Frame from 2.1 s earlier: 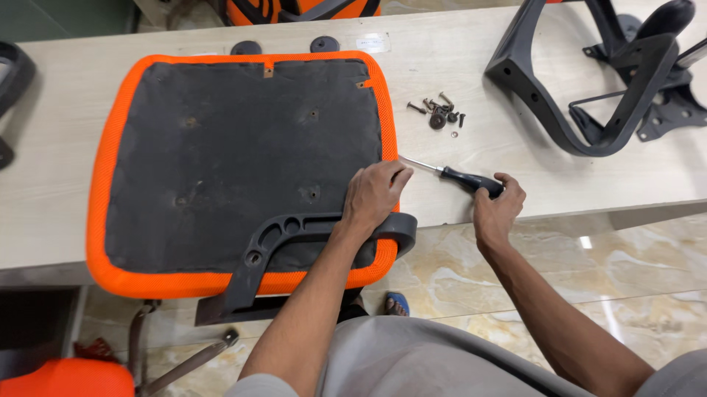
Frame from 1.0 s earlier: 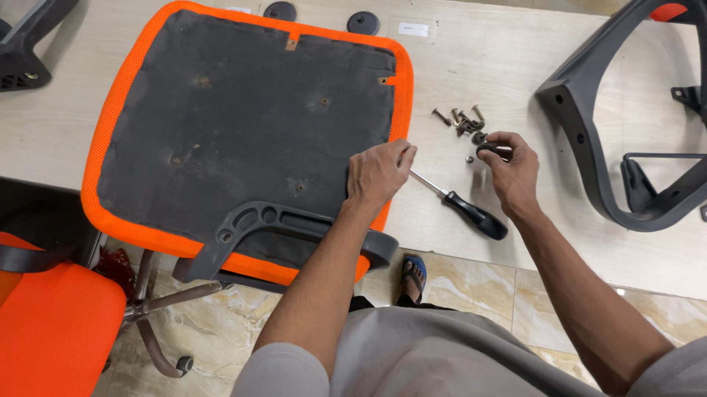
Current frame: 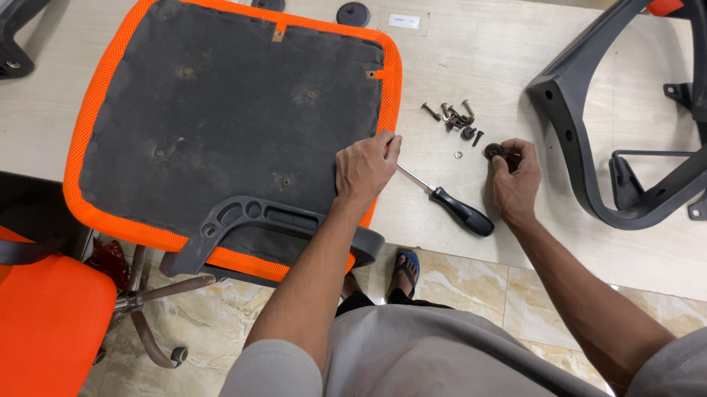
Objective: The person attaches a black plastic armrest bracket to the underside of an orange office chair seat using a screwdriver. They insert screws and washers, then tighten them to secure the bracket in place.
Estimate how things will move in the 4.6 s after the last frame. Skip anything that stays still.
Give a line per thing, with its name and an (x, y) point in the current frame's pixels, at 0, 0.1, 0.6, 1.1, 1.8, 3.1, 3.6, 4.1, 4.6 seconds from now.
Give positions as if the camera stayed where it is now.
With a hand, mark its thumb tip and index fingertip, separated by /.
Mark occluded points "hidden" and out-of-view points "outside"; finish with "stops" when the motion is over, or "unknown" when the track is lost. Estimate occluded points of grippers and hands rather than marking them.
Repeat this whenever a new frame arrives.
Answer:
black knob screw: (496, 152) (492, 151) (496, 136) stops
long dark bolt: (431, 111) (431, 111) (425, 114) (457, 131) (503, 156) (465, 153) (454, 143) stops
flat metal washer: hidden hidden hidden hidden hidden hidden (443, 119) (437, 131) (436, 139)
right hand: (497, 158)/(504, 148) (494, 157)/(500, 147) (425, 123)/(431, 116) (451, 136)/(452, 128) (500, 164)/(495, 152) (450, 151)/(452, 133) (447, 143)/(454, 119) (443, 142)/(448, 128) (433, 143)/(437, 145)

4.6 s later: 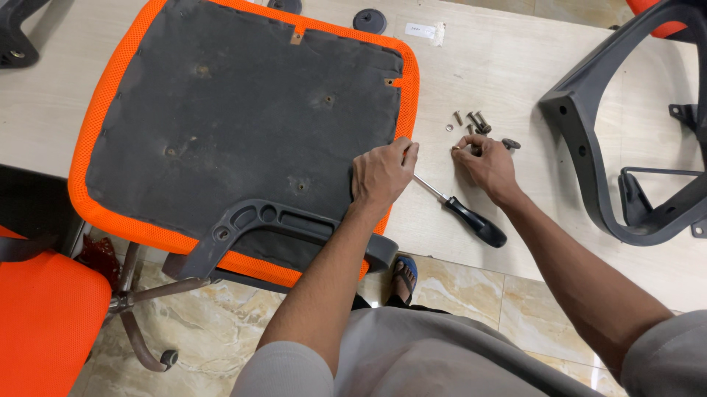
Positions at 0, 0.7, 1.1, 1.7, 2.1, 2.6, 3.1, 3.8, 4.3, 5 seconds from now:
long dark bolt: (475, 150) (471, 164) (470, 153) (426, 126) (458, 130) (464, 156) (472, 135) (462, 127) (443, 140) hidden
flat metal washer: (456, 148) (452, 161) stops
small metal lock washer: (449, 127) (449, 127) (449, 127) (449, 127) (449, 127) (449, 127) (449, 127) (447, 129) (411, 136) (350, 156)
left hand: (416, 147)/(405, 153) (415, 146)/(405, 153) (415, 147)/(404, 156) (406, 181)/(425, 136) (406, 171)/(413, 130) (420, 167)/(415, 131) (420, 165)/(417, 131) (420, 170)/(419, 133) (415, 145)/(412, 144) (337, 176)/(340, 175)
right hand: (452, 151)/(455, 152) (454, 163)/(453, 163) (452, 148)/(451, 140) (410, 123)/(413, 115) (462, 133)/(462, 138) (467, 161)/(470, 152) (463, 140)/(465, 130) (449, 128)/(452, 132) (419, 134)/(414, 145) (342, 165)/(343, 170)

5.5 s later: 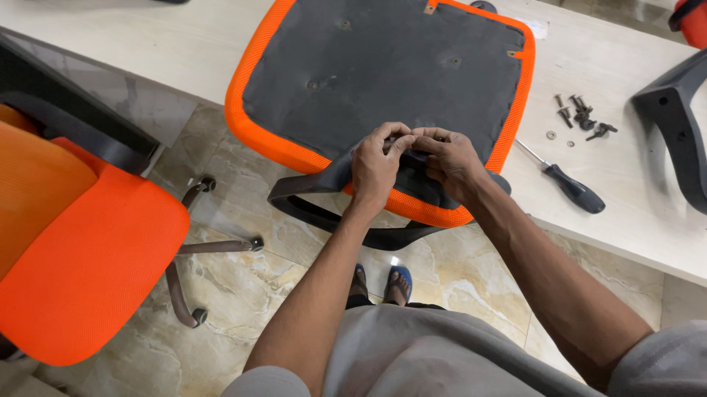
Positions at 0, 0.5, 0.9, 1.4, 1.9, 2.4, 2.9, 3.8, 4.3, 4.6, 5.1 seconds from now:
black plastic armrest bracket: (351, 168) (351, 168) (351, 168) (351, 168) (351, 168) (351, 168) (351, 168) (351, 168) (351, 168) (432, 153) (430, 151)
long dark bolt: hidden hidden hidden (415, 123) (380, 113) (399, 112) (437, 114) (463, 134) (469, 141) (461, 144) (435, 144)
small metal lock washer: (412, 133) (364, 147) (370, 127) (375, 121) (367, 111) (392, 110) (434, 112) (463, 132) hidden hidden hidden
left hand: (412, 137)/(407, 132) (341, 156)/(336, 144) (370, 131)/(372, 126) (375, 123)/(380, 123) (367, 115)/(372, 114) (389, 108)/(392, 108) (430, 111)/(434, 110) (459, 127)/(465, 130) (462, 140)/(474, 135) (459, 150)/(461, 144) (416, 146)/(414, 127)
right hand: (414, 137)/(411, 136) (368, 144)/(364, 143) (376, 127)/(378, 124) (414, 122)/(411, 115) (388, 114)/(390, 110) (406, 114)/(409, 114) (436, 121)/(444, 124) (469, 139)/(469, 134) (481, 143)/(481, 145) (480, 139)/(473, 140) (448, 144)/(450, 139)

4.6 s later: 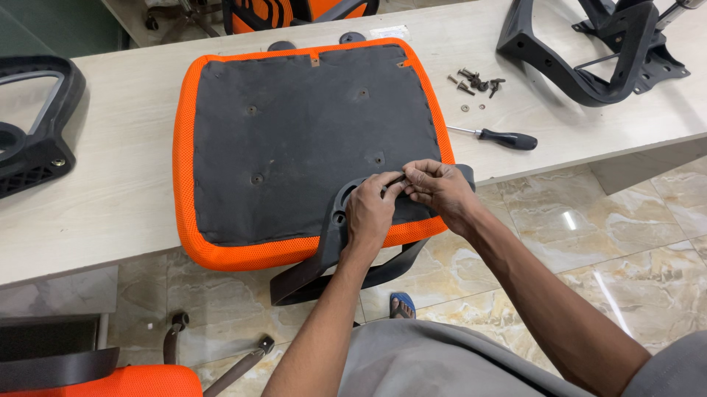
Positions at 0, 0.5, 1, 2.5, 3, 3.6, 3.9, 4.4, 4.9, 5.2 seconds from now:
long dark bolt: (398, 180) (375, 191) (334, 214) (329, 213) (349, 200) (331, 215) stops
left hand: (400, 186)/(397, 179) (364, 201)/(352, 186) (353, 240)/(326, 203) (346, 240)/(322, 195) stops
right hand: (410, 169)/(405, 172) (388, 185)/(386, 179) (349, 207)/(345, 198) (343, 205)/(337, 200) (358, 201)/(356, 195) (343, 213)/(338, 206) (338, 216)/(334, 210) (340, 216)/(338, 211) (343, 216)/(340, 207) (341, 214)/(335, 206)

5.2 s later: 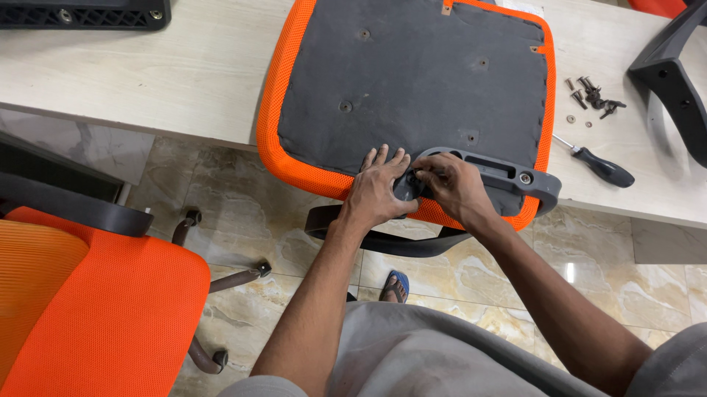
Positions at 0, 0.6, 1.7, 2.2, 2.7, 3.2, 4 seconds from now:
long dark bolt: (415, 173) (434, 145) (434, 145) (434, 145) (434, 145) (437, 143) (414, 179)
left hand: (412, 204)/(404, 157) (418, 201)/(402, 160) (289, 134)/(259, 133) (292, 135)/(246, 138) (387, 155)/(381, 138) stops
right hand: (423, 176)/(418, 167) (454, 146)/(458, 131) (392, 214)/(382, 225) (391, 215)/(382, 226) (440, 139)/(454, 141) (435, 140)/(441, 143) (419, 176)/(416, 170)

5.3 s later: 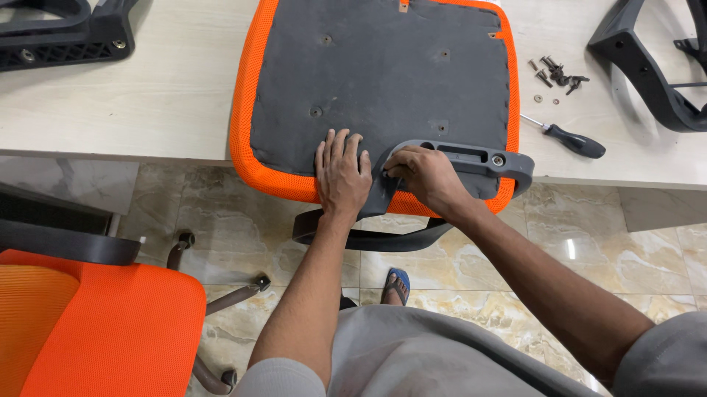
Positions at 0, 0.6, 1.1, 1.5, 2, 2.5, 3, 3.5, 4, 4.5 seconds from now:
left hand: (365, 153)/(356, 135) (365, 152)/(356, 136) (365, 153)/(357, 136) (365, 152)/(356, 134) (365, 150)/(356, 133) (364, 150)/(355, 132) (363, 150)/(354, 132) (363, 150)/(354, 131) (364, 151)/(356, 134) (354, 138)/(353, 127)
right hand: (392, 171)/(388, 167) (387, 173)/(393, 166) (382, 174)/(400, 170) (389, 178)/(393, 169) (374, 169)/(391, 166) (393, 169)/(391, 162) (378, 166)/(400, 170) (385, 171)/(401, 168) (380, 171)/(404, 166) (387, 166)/(407, 165)

